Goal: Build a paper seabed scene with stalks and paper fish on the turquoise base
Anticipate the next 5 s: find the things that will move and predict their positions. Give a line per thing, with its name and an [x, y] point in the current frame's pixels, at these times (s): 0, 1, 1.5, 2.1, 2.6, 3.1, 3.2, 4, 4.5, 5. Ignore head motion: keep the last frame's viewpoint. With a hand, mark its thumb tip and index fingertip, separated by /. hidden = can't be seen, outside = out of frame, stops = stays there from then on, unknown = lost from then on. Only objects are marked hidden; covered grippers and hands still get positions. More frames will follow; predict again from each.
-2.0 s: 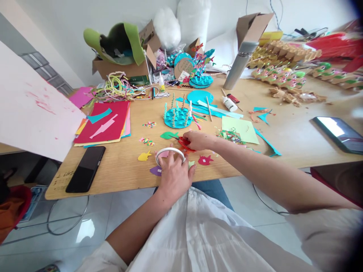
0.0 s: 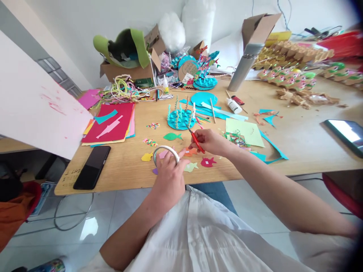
red-handled scissors: [196, 140] [197, 164] [199, 167] [212, 191] [207, 190] [207, 190] [207, 190] [208, 192] [204, 190] [198, 189]
white tape roll: [166, 156] [178, 183] [179, 188] [175, 176] [175, 175] [175, 175] [175, 175] [176, 177] [159, 163] [154, 167]
left hand: [178, 170]/[191, 164] [182, 179]/[179, 171] [185, 175]/[184, 172] [179, 171]/[179, 169] [180, 174]/[180, 169] [181, 174]/[180, 169] [181, 175]/[180, 170] [179, 176]/[181, 172] [169, 172]/[171, 167] [169, 174]/[172, 173]
right hand: [189, 147]/[194, 144] [189, 168]/[190, 168] [190, 169]/[191, 168] [197, 199]/[217, 194] [192, 199]/[213, 195] [191, 198]/[213, 195] [191, 198]/[214, 195] [195, 197]/[216, 196] [194, 192]/[211, 192] [192, 186]/[205, 190]

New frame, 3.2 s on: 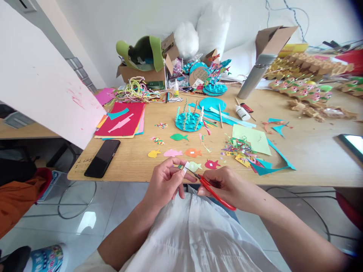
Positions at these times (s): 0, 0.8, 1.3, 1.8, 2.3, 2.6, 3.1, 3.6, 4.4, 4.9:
red-handled scissors: [210, 187] [212, 189] [207, 186] [202, 185] [200, 187] [191, 181] [186, 154] [181, 146] [177, 142] [173, 144]
white tape roll: [181, 170] [181, 172] [167, 157] [162, 160] [161, 156] [148, 152] [149, 151] [146, 149] [142, 150] [143, 154]
small white tape piece: hidden hidden [183, 168] [180, 171] [177, 171] [166, 160] [167, 158] hidden hidden hidden
left hand: [187, 169]/[186, 166] [185, 170]/[187, 168] [175, 166]/[178, 161] [176, 168]/[178, 167] [175, 169]/[174, 173] [164, 160]/[164, 163] [166, 158]/[166, 160] [166, 160]/[167, 154] [152, 162]/[164, 149] [164, 165]/[166, 151]
right hand: [195, 192]/[217, 193] [198, 192]/[219, 194] [198, 186]/[215, 189] [197, 180]/[209, 186] [193, 185]/[204, 187] [180, 185]/[194, 182] [168, 159]/[177, 157] [169, 153]/[175, 148] [174, 151]/[175, 146] [173, 152]/[175, 148]

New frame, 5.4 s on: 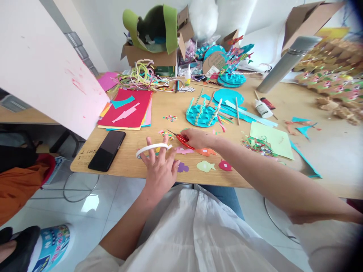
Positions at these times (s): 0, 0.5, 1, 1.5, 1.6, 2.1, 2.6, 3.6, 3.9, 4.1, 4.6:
red-handled scissors: [182, 140] [182, 140] [181, 140] [182, 140] [182, 140] [182, 139] [183, 138] [201, 138] [228, 145] [233, 155] [227, 162]
white tape roll: [153, 151] [159, 150] [159, 149] [162, 148] [162, 148] [162, 147] [161, 147] [156, 151] [183, 158] [194, 164] [205, 167]
left hand: [177, 161]/[178, 149] [183, 162]/[183, 153] [183, 161]/[182, 153] [184, 161]/[184, 152] [184, 161]/[184, 152] [183, 160]/[183, 152] [182, 160]/[183, 152] [183, 162]/[188, 152] [193, 170]/[191, 159] [210, 176]/[192, 154] [214, 174]/[202, 163]
right hand: [184, 147]/[184, 145] [182, 147]/[184, 145] [183, 147]/[183, 145] [184, 146]/[183, 145] [184, 146]/[183, 145] [186, 145]/[184, 145] [188, 144]/[185, 145] [188, 143]/[197, 141] [205, 156]/[214, 149] [210, 162]/[217, 157] [212, 163]/[217, 161]

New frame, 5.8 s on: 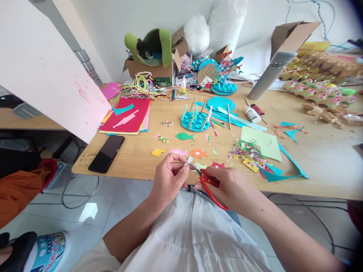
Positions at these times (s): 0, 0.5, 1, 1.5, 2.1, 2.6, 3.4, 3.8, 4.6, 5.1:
red-handled scissors: [208, 184] [208, 184] [209, 178] [206, 182] [200, 184] [190, 157] [165, 141] [159, 144] stops
white tape roll: [183, 166] [183, 166] [185, 162] [170, 156] [162, 151] [158, 152] [130, 155] [137, 156] stops
small white tape piece: hidden hidden [193, 158] [185, 169] [176, 160] [174, 157] hidden hidden hidden hidden
left hand: [192, 165]/[184, 164] [192, 166]/[185, 165] [192, 165]/[181, 161] [183, 164]/[183, 169] [176, 157]/[175, 160] [172, 157]/[172, 157] [151, 162]/[153, 154] [155, 164]/[156, 156] stops
right hand: [197, 182]/[213, 188] [197, 181]/[214, 188] [203, 175]/[216, 181] [205, 175]/[214, 184] [191, 188]/[204, 185] [173, 160]/[181, 157] [163, 149]/[165, 145] [158, 150]/[160, 147] stops

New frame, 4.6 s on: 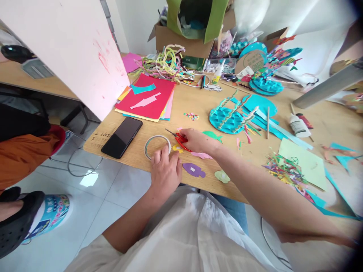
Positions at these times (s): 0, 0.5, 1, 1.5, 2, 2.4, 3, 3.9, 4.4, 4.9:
red-handled scissors: [180, 140] [180, 140] [179, 139] [178, 140] [179, 140] [182, 137] [182, 137] [183, 138] [195, 133] [248, 156]
white tape roll: [158, 148] [158, 148] [158, 148] [157, 148] [159, 147] [159, 147] [159, 147] [159, 148] [158, 148] [196, 163]
left hand: [178, 161]/[179, 153] [178, 161]/[179, 153] [178, 161]/[179, 153] [179, 160]/[178, 150] [180, 159]/[179, 150] [178, 159]/[179, 149] [178, 159]/[179, 150] [179, 159]/[179, 150] [179, 159]/[182, 148] [200, 173]/[203, 152]
right hand: [181, 145]/[181, 144] [181, 145]/[181, 143] [181, 145]/[181, 144] [179, 144]/[181, 144] [179, 144]/[180, 144] [182, 143]/[183, 143] [184, 140]/[184, 141] [182, 139]/[184, 139] [192, 137]/[196, 139] [228, 158]/[235, 158]

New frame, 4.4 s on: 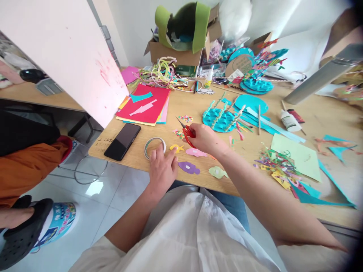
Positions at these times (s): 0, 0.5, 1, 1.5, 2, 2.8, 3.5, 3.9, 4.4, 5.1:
red-handled scissors: [187, 133] [228, 148] [234, 169] [239, 171] [259, 176] [246, 195] [245, 194] [245, 191] [258, 185] [243, 167]
white tape roll: [155, 149] [185, 158] [214, 168] [221, 171] [226, 182] [217, 174] [216, 175] [216, 175] [186, 158] [157, 138]
small white tape piece: hidden hidden hidden hidden hidden hidden hidden [227, 162] [239, 155] [228, 145]
left hand: [175, 158]/[177, 148] [190, 167]/[191, 148] [215, 177]/[219, 154] [226, 180]/[230, 160] [240, 181]/[230, 172] [231, 170]/[220, 173] [233, 172]/[220, 174] [231, 172]/[217, 172] [197, 155]/[186, 148] [161, 138]/[158, 132]
right hand: [185, 137]/[189, 138] [211, 151]/[219, 151] [230, 170]/[228, 168] [237, 172]/[236, 171] [245, 174]/[249, 172] [231, 193]/[248, 201] [231, 192]/[249, 203] [236, 188]/[252, 197] [254, 181]/[260, 188] [239, 164]/[243, 169]

